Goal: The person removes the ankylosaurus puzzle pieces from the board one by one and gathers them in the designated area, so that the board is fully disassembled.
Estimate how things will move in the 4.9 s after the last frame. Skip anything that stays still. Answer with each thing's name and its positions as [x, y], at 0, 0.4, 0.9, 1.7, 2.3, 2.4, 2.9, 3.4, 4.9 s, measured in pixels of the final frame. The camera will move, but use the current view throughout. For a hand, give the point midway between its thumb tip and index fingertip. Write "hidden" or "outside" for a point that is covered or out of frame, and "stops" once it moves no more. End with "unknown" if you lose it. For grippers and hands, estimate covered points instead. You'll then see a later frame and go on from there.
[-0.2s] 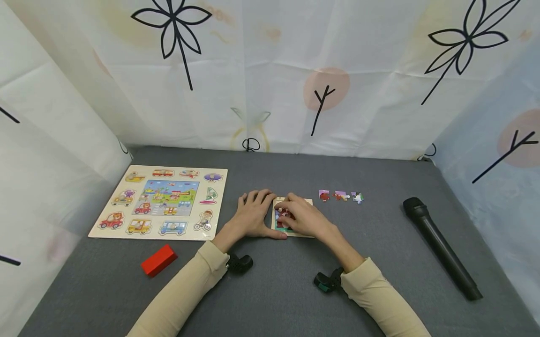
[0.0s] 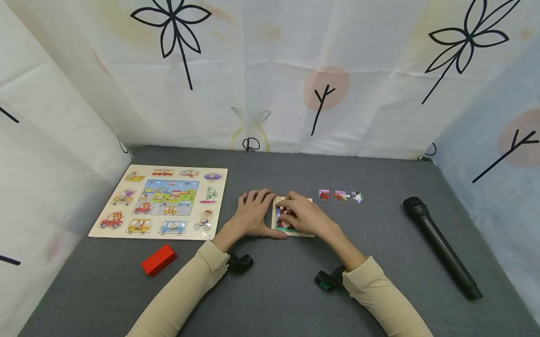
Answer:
purple, brown and white puzzle piece: [283, 212] [296, 199] [319, 201] [328, 208] stops
right hand: [277, 213] [289, 202] [314, 203] [322, 208] [321, 208] [321, 208] [322, 204] [315, 194] [285, 215]

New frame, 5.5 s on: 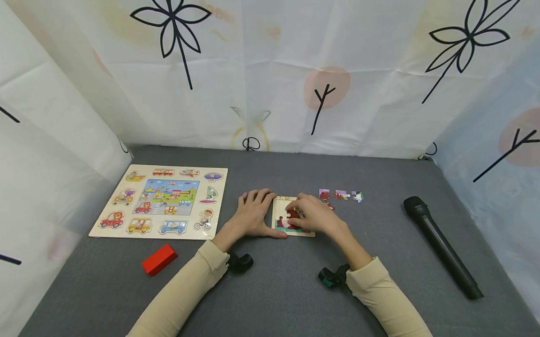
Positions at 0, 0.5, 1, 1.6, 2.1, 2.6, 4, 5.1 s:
reddish-brown dinosaur body puzzle piece: [293, 214] [293, 213] [294, 213] [294, 214] [294, 214] [294, 214] [341, 206] [343, 207]
right hand: [286, 218] [286, 218] [286, 218] [288, 219] [288, 217] [288, 215] [337, 207] [337, 210]

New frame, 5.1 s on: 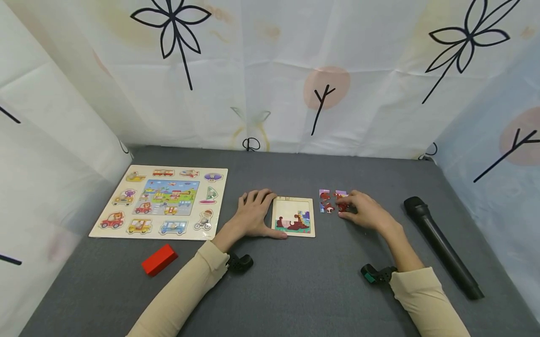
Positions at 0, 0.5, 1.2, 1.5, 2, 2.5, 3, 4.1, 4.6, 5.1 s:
right hand: [337, 210] [337, 210] [333, 201] [324, 196] [301, 206] [296, 219] stops

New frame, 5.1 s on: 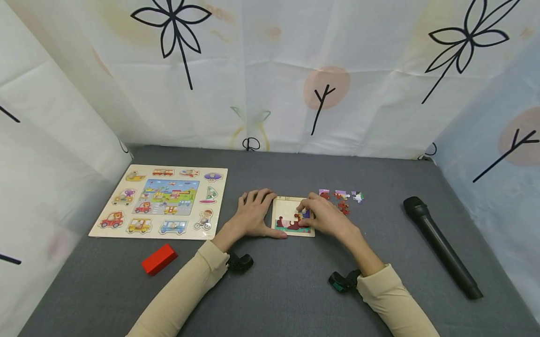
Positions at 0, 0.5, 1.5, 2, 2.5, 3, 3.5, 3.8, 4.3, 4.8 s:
blue-purple puzzle piece with orange tab: [305, 213] [305, 213] [301, 215] [312, 211] [340, 208] [363, 210] stops
right hand: [297, 220] [297, 219] [294, 218] [306, 214] [334, 210] [356, 212] [355, 210] [356, 211] [356, 210] [341, 200]

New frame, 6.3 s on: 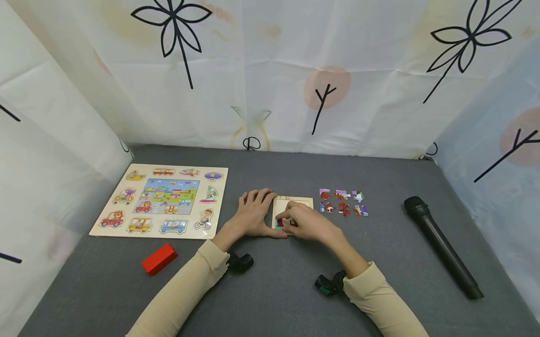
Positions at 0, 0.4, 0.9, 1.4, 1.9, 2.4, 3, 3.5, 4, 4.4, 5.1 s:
teal and brown corner puzzle piece: [280, 223] [280, 224] [280, 224] [281, 224] [281, 223] [281, 224] [281, 224] [281, 223] [305, 206] [325, 213] [327, 222]
right hand: [278, 224] [278, 228] [279, 228] [279, 228] [279, 227] [278, 224] [277, 226] [280, 224] [303, 209] [324, 215] [327, 225]

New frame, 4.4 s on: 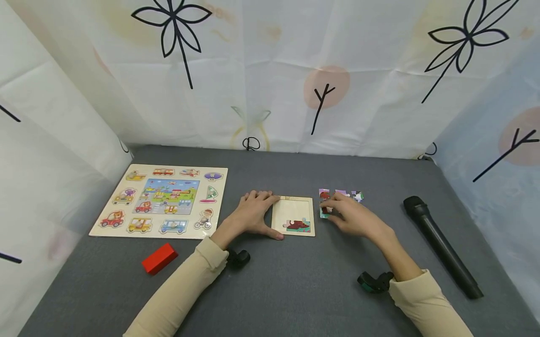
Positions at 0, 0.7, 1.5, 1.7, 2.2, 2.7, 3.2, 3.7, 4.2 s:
right hand: [324, 214] [326, 225] [325, 224] [324, 223] [316, 217] [300, 216] [289, 226] [286, 230] [287, 230]

